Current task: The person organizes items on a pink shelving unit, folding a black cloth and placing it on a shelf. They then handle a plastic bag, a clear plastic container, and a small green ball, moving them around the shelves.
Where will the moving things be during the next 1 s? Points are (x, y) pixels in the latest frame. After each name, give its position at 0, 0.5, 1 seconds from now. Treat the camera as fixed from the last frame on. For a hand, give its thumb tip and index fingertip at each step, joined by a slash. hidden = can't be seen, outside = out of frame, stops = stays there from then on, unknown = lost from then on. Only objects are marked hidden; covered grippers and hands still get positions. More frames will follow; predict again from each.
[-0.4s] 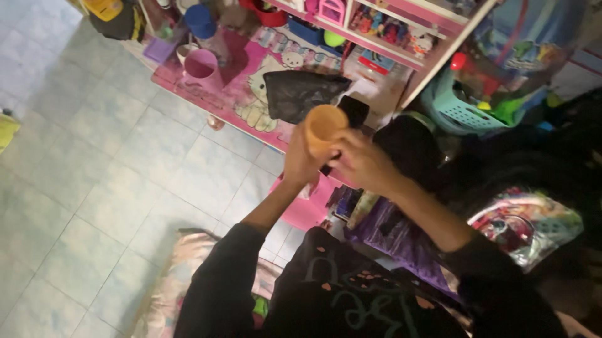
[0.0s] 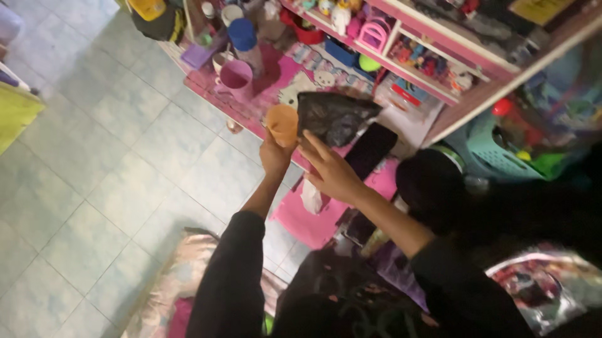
orange plastic cup: (282, 125) (270, 110) (287, 85)
left hand: (298, 140)/(273, 123) (290, 120)/(258, 111) (304, 137)/(283, 138)
right hand: (310, 177)/(303, 151) (340, 197)/(343, 179) (495, 225)/(514, 211)

